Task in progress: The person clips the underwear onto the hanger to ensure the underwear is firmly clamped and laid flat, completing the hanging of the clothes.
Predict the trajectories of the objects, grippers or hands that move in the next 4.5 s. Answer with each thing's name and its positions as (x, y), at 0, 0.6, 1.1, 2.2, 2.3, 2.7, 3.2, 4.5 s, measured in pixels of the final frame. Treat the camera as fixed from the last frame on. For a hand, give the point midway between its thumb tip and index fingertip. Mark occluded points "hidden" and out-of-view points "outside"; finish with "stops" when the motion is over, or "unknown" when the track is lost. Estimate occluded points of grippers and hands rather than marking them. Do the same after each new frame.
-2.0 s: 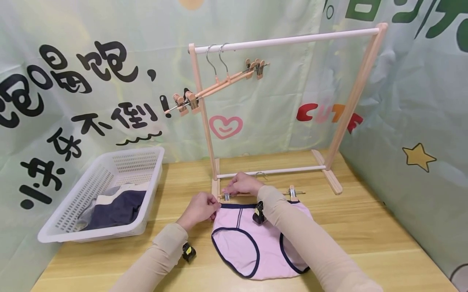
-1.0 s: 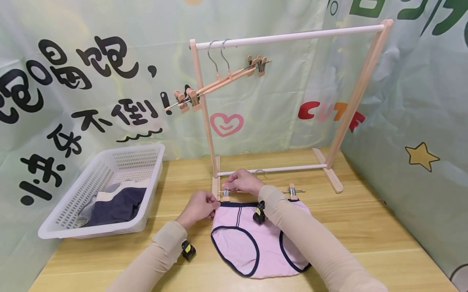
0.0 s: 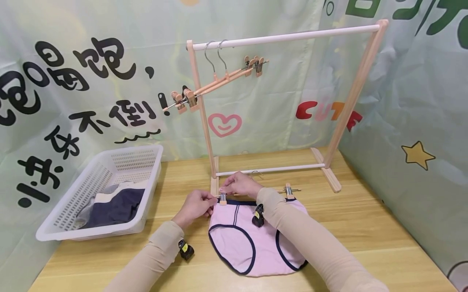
wooden clip hanger: (257, 193) (256, 194) (256, 194) (279, 194) stops
left hand: (220, 204) (220, 205) (218, 204) (248, 194) (252, 195) (268, 200) (277, 194) (293, 187)
right hand: (224, 191) (223, 193) (226, 190) (272, 181) (277, 181) (288, 180) (297, 187) (301, 202)

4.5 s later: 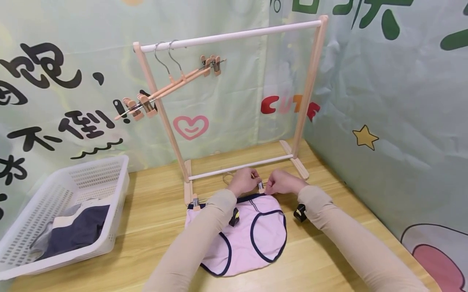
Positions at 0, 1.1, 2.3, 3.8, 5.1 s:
left hand: (264, 181) (263, 173) (262, 175) (263, 176) (214, 197)

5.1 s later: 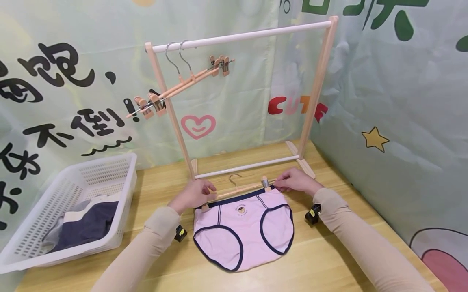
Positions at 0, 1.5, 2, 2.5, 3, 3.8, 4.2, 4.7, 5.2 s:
pink underwear with navy trim: (244, 230) (244, 230) (244, 230) (242, 215) (239, 189) (251, 148) (261, 135) (272, 119) (275, 116)
wooden clip hanger: (237, 192) (238, 192) (239, 189) (238, 174) (239, 153) (256, 115) (267, 98) (275, 80) (282, 76)
left hand: (220, 196) (220, 198) (220, 196) (220, 185) (219, 162) (234, 123) (243, 105) (253, 88) (258, 84)
right hand: (280, 187) (317, 124) (315, 116) stops

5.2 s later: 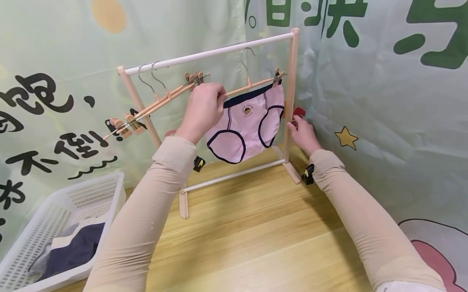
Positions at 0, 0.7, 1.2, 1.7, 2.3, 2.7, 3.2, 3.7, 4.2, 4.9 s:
pink underwear with navy trim: (246, 124) (250, 113) (256, 115) (256, 112) (261, 108) (266, 109) stops
wooden clip hanger: (249, 86) (251, 74) (259, 77) (259, 78) (263, 75) (269, 74) stops
left hand: (229, 95) (233, 83) (245, 83) (240, 100) (245, 98) (245, 95) (243, 96) (246, 107) (227, 131) (181, 171)
right hand: (294, 119) (294, 120) (294, 120) (293, 120) (293, 120) (294, 120) (293, 121) (295, 122) (294, 129) (258, 159)

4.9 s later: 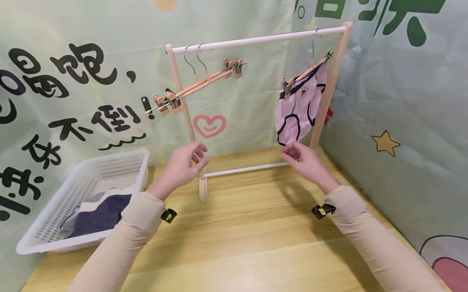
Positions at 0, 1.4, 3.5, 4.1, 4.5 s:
navy underwear with white waistband: (101, 214) (101, 214) (101, 214) (112, 212) (112, 215)
left hand: (212, 157) (132, 193) unknown
right hand: (287, 154) (217, 196) (174, 229) (173, 228) (177, 227)

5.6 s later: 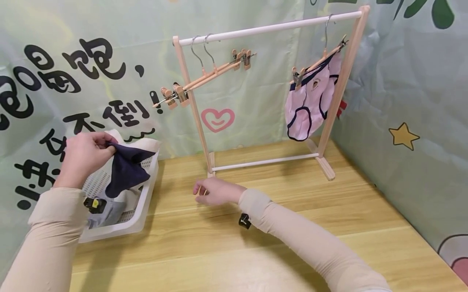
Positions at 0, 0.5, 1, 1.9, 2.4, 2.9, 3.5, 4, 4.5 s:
navy underwear with white waistband: (129, 164) (157, 159) (210, 193) (216, 203) (233, 206) (243, 205) (252, 202) (247, 204) (248, 206)
left hand: (115, 146) (149, 140) (207, 180) (205, 210) (218, 213) (231, 215) (245, 216) (213, 203) (202, 205)
right hand: (198, 199) (204, 185) (237, 173) (244, 198) (259, 191) (267, 186) (270, 179) (241, 182) (225, 195)

